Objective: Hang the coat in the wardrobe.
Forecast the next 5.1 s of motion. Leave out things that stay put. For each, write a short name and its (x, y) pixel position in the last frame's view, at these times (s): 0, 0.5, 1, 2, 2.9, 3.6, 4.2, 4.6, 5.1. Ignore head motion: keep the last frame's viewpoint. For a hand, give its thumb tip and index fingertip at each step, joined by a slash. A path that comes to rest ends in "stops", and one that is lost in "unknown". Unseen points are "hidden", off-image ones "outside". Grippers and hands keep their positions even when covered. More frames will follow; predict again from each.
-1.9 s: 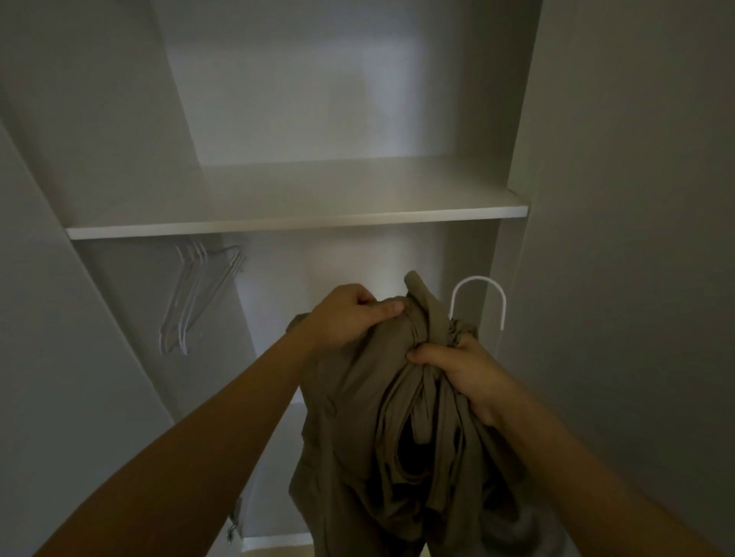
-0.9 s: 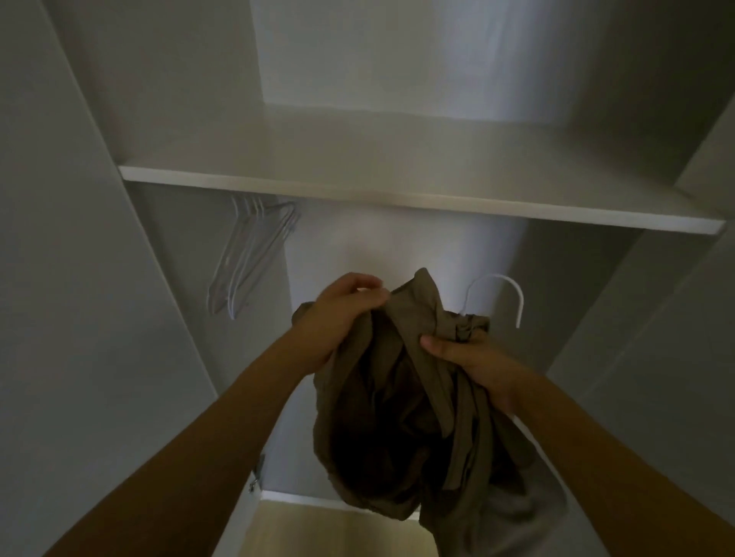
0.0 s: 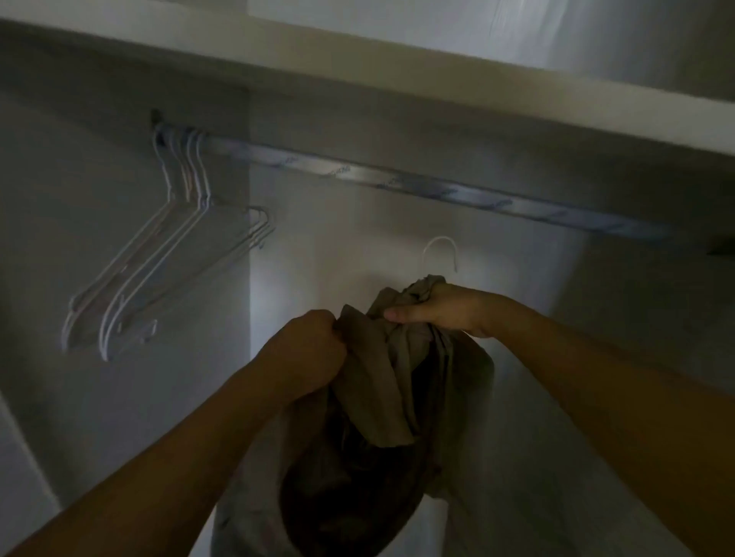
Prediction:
grey-brown zip coat: (373, 419) (379, 365) (402, 372) (327, 379) (313, 367) (311, 368) (311, 365) (297, 365) (302, 372)
white wire hanger: (426, 264) (410, 190) (435, 211) (412, 238) stops
right hand: (383, 316)/(383, 316) (401, 239)/(411, 247) (427, 256)/(428, 266) (247, 345)/(222, 310) (255, 295)/(266, 313) (230, 326)/(230, 333) (257, 320)/(251, 324) (244, 323)/(233, 333) (239, 336)/(238, 352)

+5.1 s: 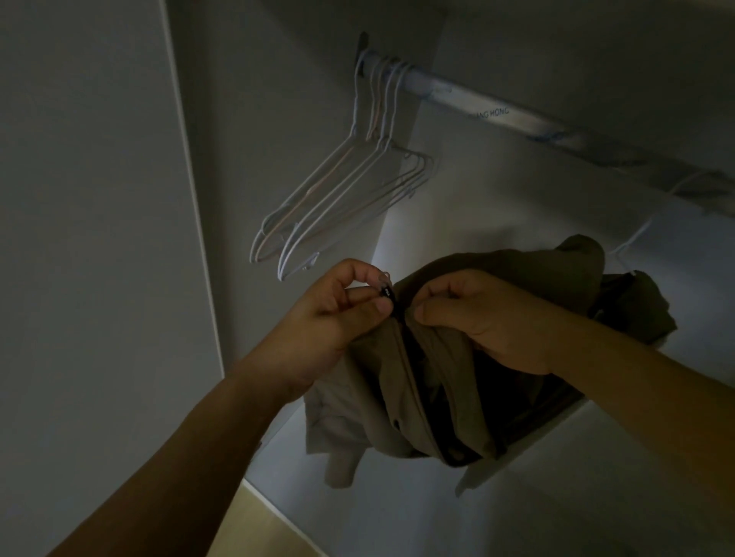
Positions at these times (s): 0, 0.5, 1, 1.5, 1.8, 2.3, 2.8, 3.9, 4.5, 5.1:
grey-brown zip coat: (471, 373) (472, 372) (470, 374) (470, 373) (470, 373) (471, 370) (466, 364) (469, 357) (463, 345) (471, 361)
left hand: (387, 305)/(391, 289) (394, 310)/(394, 298) (392, 307)/(393, 296) (392, 310)/(394, 299) (392, 308)/(395, 300) (395, 308)/(393, 298) (394, 304)/(396, 299) (380, 318)/(384, 318) (400, 375)/(396, 356) (332, 357)/(351, 361)
right hand: (409, 308)/(404, 324) (412, 312)/(409, 330) (410, 314)/(409, 330) (412, 310)/(411, 326) (411, 314)/(407, 330) (409, 314)/(408, 330) (415, 297)/(409, 309) (394, 300)/(394, 313) (375, 245)/(370, 252) (493, 427)/(493, 421)

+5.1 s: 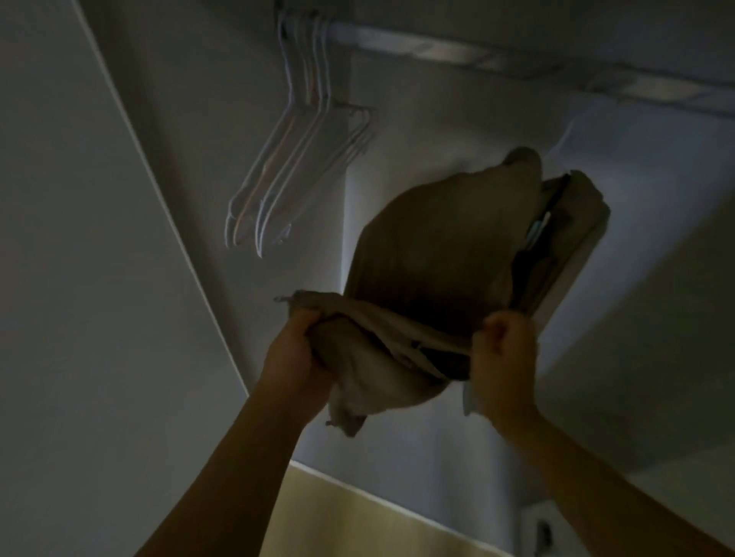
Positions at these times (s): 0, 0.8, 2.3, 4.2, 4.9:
grey-brown zip coat: (448, 281) (458, 289) (471, 286) (487, 304) (503, 280)
left hand: (327, 308)/(345, 309) (334, 416)/(345, 401) (403, 366)/(408, 360) (522, 339)/(510, 344) (545, 320)/(530, 318)
right hand: (479, 333)/(477, 327) (390, 384)/(409, 404) (422, 370)/(427, 364) (601, 207)/(591, 206) (606, 209)/(600, 209)

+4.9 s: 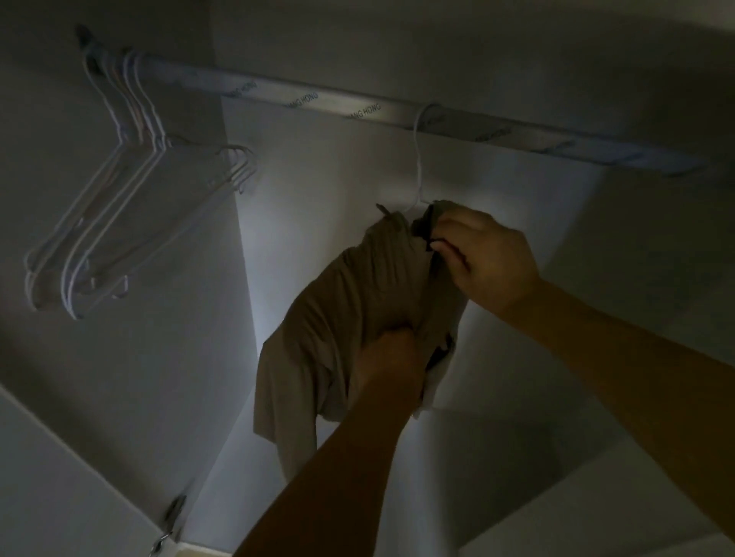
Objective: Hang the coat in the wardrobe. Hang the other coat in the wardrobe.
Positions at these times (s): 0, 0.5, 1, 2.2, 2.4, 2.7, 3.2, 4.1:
grey-brown zip coat: (362, 316) (353, 363) (346, 372) (527, 420) (592, 486) outside outside hidden
white wire hanger: (419, 193) (419, 193) (425, 187) (552, 220) (552, 220) hidden hidden hidden
left hand: (418, 351)/(407, 351) (361, 239)/(360, 273) (388, 235)/(382, 233) (548, 335)/(522, 322) (591, 302)/(550, 302) outside/(696, 359) unknown
right hand: (441, 238)/(439, 238) (436, 209)/(428, 199) (424, 203)/(421, 213) (597, 247)/(585, 222) (685, 288)/(675, 268) outside unknown

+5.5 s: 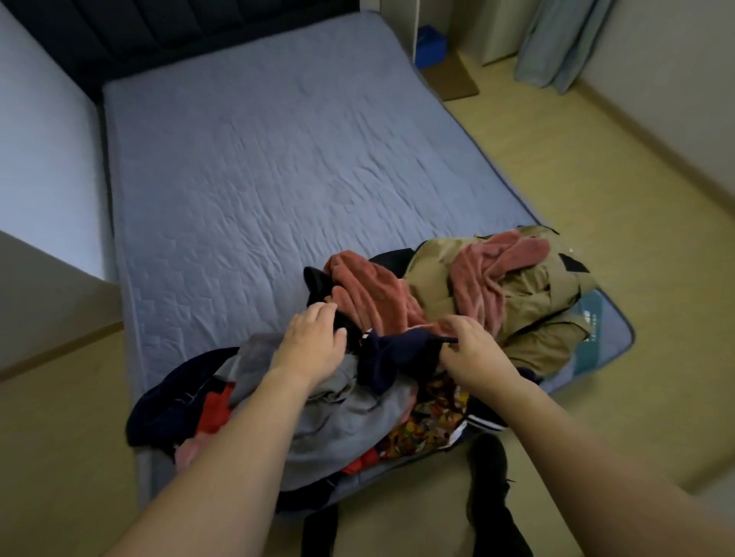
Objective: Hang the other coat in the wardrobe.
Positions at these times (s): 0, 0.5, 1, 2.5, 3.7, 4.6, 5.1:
tan jacket with black patches: (523, 293) (523, 293) (517, 301) (565, 217) (542, 268) (512, 137) outside
pink fleece garment: (402, 299) (402, 299) (406, 307) (587, 174) stops
left hand: (342, 325)/(331, 300) (461, 281)/(449, 262) (500, 268)/(516, 248) (544, 166)/(566, 167) (546, 186)/(554, 182) (477, 86)/(476, 91) unknown
right hand: (446, 348)/(444, 318) (565, 295)/(559, 281) (550, 279)/(577, 269) (614, 186)/(591, 196) (573, 260)/(578, 257) (595, 92)/(585, 79) unknown

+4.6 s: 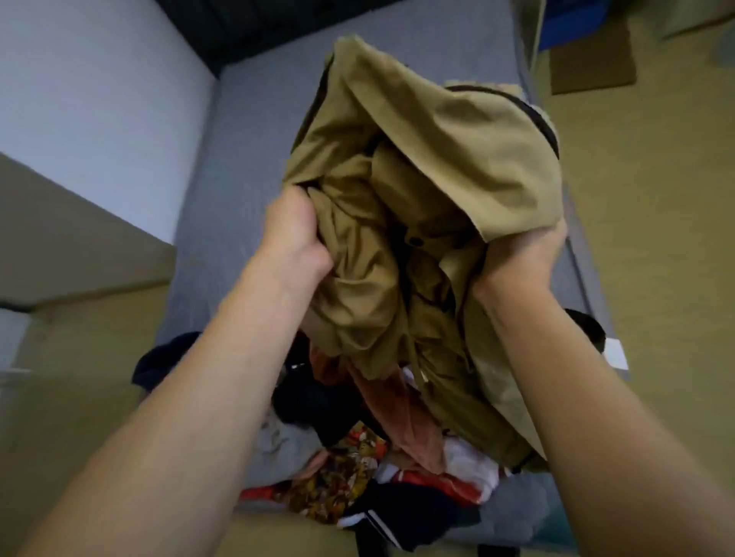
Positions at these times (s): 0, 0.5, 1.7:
tan jacket with black patches: (419, 230) hidden outside

